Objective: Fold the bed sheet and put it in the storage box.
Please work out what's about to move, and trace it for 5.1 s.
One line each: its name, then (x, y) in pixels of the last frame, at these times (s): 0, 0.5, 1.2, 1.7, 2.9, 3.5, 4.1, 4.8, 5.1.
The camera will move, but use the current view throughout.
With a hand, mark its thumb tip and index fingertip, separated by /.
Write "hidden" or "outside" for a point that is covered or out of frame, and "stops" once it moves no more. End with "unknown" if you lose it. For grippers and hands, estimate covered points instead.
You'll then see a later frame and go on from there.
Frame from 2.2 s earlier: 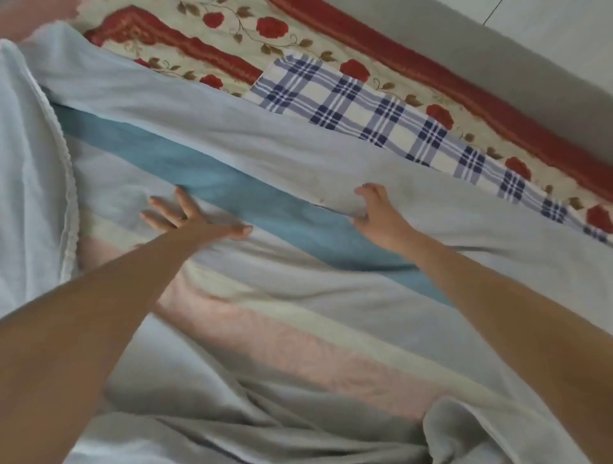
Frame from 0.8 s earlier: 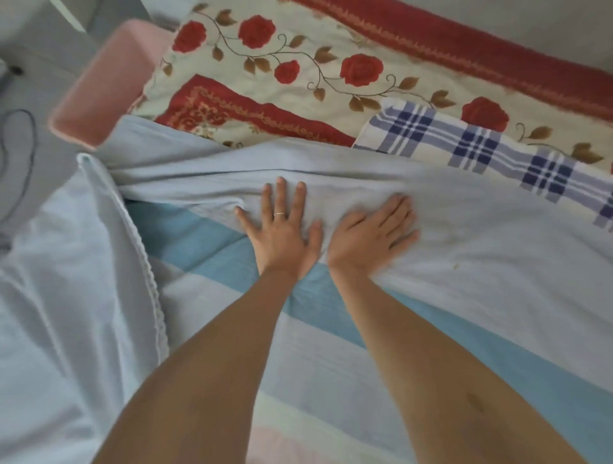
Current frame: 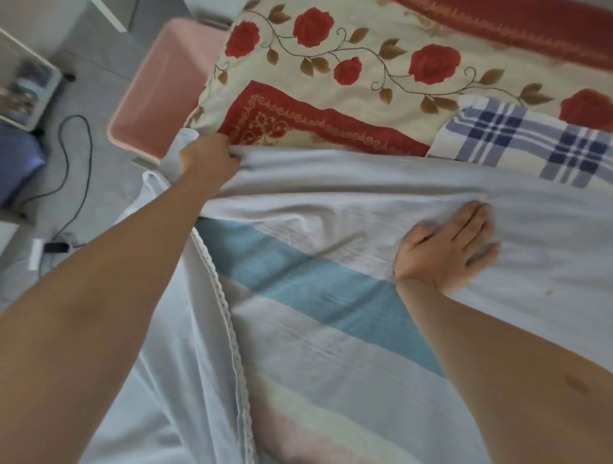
pale blue striped bed sheet: (306, 335) (302, 279) (266, 286) (272, 279) (351, 290) (428, 395) outside outside outside
left hand: (226, 153)/(223, 148) (230, 81)/(231, 75) (178, 74)/(184, 85) (248, 38)/(234, 5) (361, 327)/(347, 287) (371, 372)/(347, 326) outside/(558, 385) outside outside
right hand: (432, 229)/(481, 207) (435, 229)/(473, 210) (433, 229)/(472, 213) (435, 231)/(471, 215) (428, 226)/(470, 203) (447, 337)/(418, 297) outside outside outside

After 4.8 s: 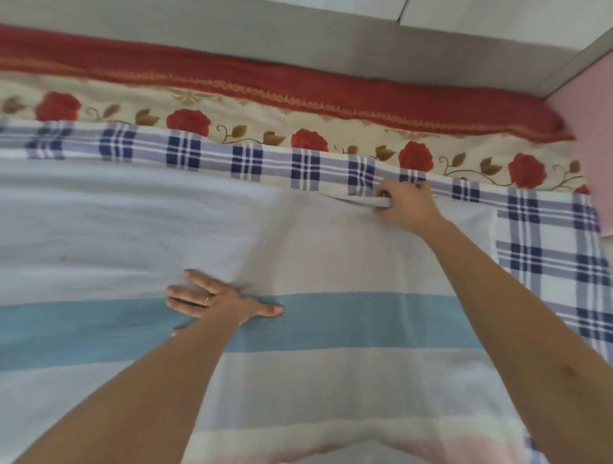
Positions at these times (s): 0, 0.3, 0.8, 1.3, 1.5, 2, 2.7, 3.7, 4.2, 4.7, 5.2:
pale blue striped bed sheet: (297, 335) (291, 339) (284, 326) (285, 337) (291, 336) (278, 343) outside outside outside (261, 437) (290, 434)
left hand: (286, 311)/(184, 272) (287, 312)/(183, 272) (284, 311)/(184, 272) (284, 311)/(182, 272) (283, 311)/(185, 272) (283, 309)/(186, 271) outside/(246, 443) (185, 441)/(192, 440) outside/(243, 448) (174, 314)/(181, 328) (248, 344)/(249, 343)
right hand: (379, 206)/(378, 196) (427, 175)/(422, 164) (446, 200)/(439, 186) (456, 194)/(452, 200) (457, 182)/(470, 177) (374, 217)/(395, 189) outside (539, 418)/(511, 384) outside/(556, 435) (539, 367)/(531, 340) (542, 345)/(517, 334)

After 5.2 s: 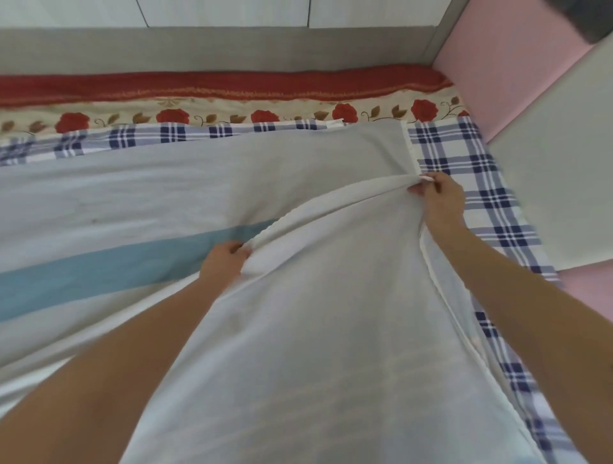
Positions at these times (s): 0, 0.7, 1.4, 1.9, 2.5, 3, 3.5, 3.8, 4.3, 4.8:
pale blue striped bed sheet: (287, 297) (283, 282) (292, 262) (306, 286) (341, 334) (395, 428) outside outside outside outside
left hand: (246, 248)/(247, 253) (218, 171)/(223, 171) (242, 194)/(226, 190) (290, 283)/(270, 259) (338, 339)/(310, 310) (377, 399)/(356, 364) outside outside outside/(413, 462) outside
right hand: (428, 182)/(413, 181) (370, 200)/(392, 191) (354, 219)/(381, 201) (351, 216)/(380, 200) (368, 246)/(373, 220) (494, 399)/(491, 394) outside outside outside outside

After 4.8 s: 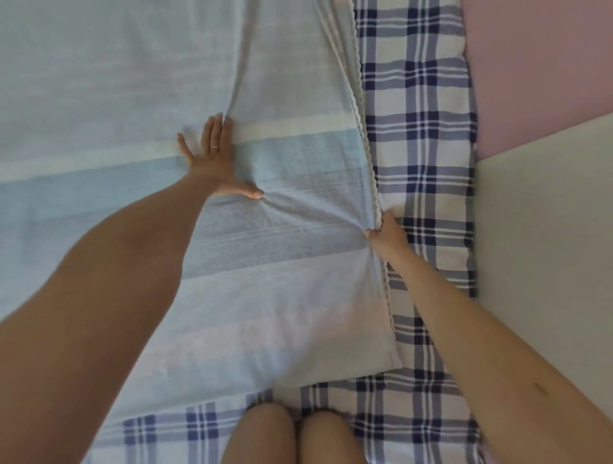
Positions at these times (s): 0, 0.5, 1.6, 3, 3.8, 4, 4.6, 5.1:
pale blue striped bed sheet: (206, 153) (155, 201) (132, 157) (178, 222) (157, 197) (153, 193) (143, 175) (199, 174)
left hand: (262, 194)/(221, 120) (166, 223)/(154, 215) (70, 78)/(72, 86) (255, 346)/(271, 339) (192, 266)/(191, 222) (173, 232)/(164, 205) (174, 195)/(172, 190) (304, 178)/(338, 160)
right hand: (366, 228)/(374, 219) (354, 240)/(367, 221) (361, 140)/(355, 117) (398, 298)/(395, 307) (264, 284)/(244, 266) (319, 197)/(331, 164) (301, 198)/(328, 154) (372, 299)/(374, 300)

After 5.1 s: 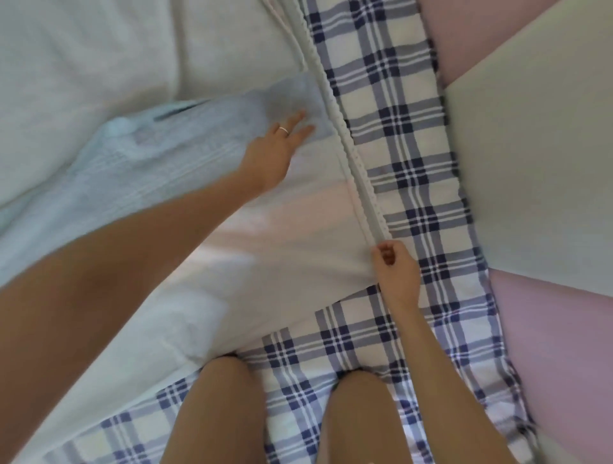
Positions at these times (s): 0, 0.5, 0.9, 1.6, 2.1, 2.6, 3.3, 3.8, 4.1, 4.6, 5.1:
pale blue striped bed sheet: (172, 172) (218, 188) (232, 172) (242, 182) (235, 176) (230, 175) (248, 172) (204, 189) (162, 181) (82, 150) (93, 140)
left hand: (279, 148)/(307, 121) (315, 115)/(320, 112) (315, 87)/(314, 91) (316, 90)/(319, 88) (332, 259)/(338, 223) (310, 103)/(324, 86) (335, 76)/(340, 81) (282, 289)/(294, 253) (204, 202)/(189, 168) (74, 144)/outside (73, 150)/outside
right hand: (377, 248)/(379, 249) (375, 256)/(385, 253) (395, 247)/(395, 259) (398, 249)/(405, 261) (405, 248)/(401, 256) (383, 241)/(387, 246) (400, 241)/(391, 241) (327, 287)/(314, 257) (330, 227)/(338, 185) (118, 109)/(86, 41) (119, 94)/(122, 29)

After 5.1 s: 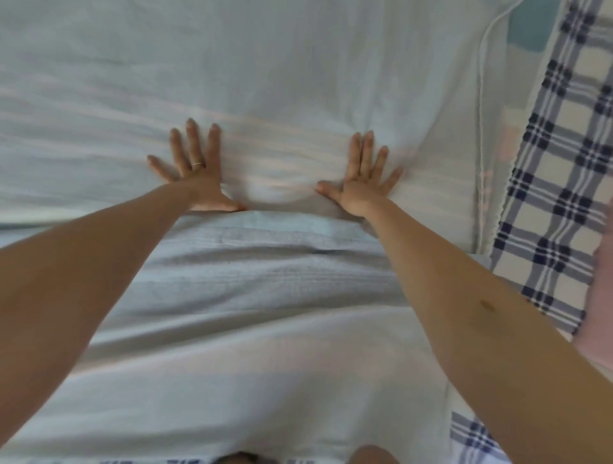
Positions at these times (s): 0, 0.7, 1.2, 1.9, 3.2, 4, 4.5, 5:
pale blue striped bed sheet: (268, 210) (266, 183) (268, 178) (265, 99) (364, 136) (410, 125) (437, 102) (460, 101)
left hand: (250, 213)/(215, 129) (253, 206)/(209, 121) (214, 178)/(219, 176) (173, 33)/(184, 22) (413, 107)/(401, 56) (440, 54)/(430, 54) (500, 41)/(526, 27) (549, 53)/(562, 43)
right hand: (315, 185)/(356, 137) (318, 179)/(351, 138) (355, 152)/(350, 148) (368, 27)/outside (522, 87)/(543, 56) (518, 179)/(505, 189) (517, 177)/(498, 190) (500, 191)/(515, 167)

